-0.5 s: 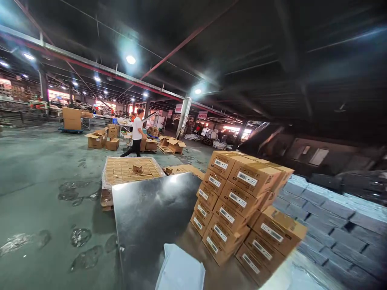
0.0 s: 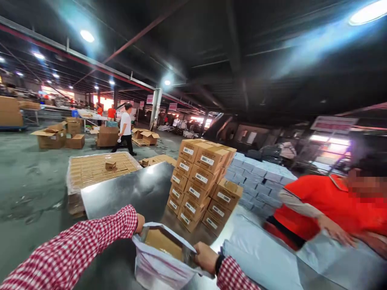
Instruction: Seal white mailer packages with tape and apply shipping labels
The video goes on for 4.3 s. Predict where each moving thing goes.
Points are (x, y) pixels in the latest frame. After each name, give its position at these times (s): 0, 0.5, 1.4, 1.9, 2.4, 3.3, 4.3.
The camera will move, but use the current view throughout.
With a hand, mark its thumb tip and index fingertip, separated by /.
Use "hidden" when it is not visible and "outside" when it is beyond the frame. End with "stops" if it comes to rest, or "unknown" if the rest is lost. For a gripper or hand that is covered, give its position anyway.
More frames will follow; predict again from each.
white mailer with box inside: (163, 258) (161, 286) (162, 285) (161, 284) outside (163, 282) (166, 274)
right hand: (196, 261)/(195, 265) outside (187, 252)/(174, 271) (195, 260)/(196, 276) (190, 248)/(191, 259) (140, 240)/(140, 243) unknown

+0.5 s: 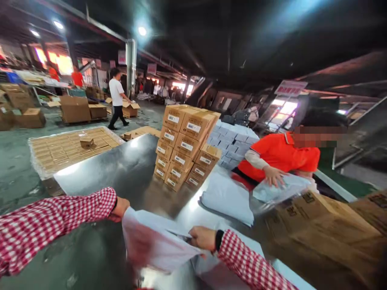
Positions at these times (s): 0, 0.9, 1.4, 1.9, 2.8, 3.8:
white mailer with box inside: (156, 242) (157, 240) (156, 239) (158, 242) (157, 238) (160, 230)
left hand: (131, 216)/(122, 219) (137, 215)/(140, 221) (135, 210)/(135, 218) (136, 210)/(139, 216) (133, 213)/(128, 214) (159, 247)/(167, 225)
right hand: (194, 244)/(196, 251) (178, 213)/(166, 229) (184, 216)/(185, 227) (179, 207)/(180, 214) (132, 212)/(132, 214) unknown

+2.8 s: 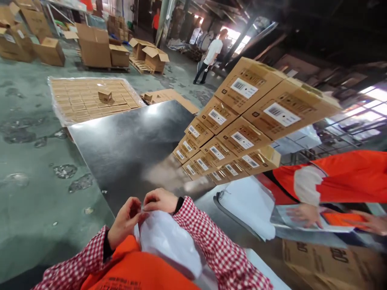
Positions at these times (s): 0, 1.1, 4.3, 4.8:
white mailer with box inside: (169, 242) (173, 231) outside outside
left hand: (146, 211)/(140, 207) (172, 261)/(184, 236) outside unknown

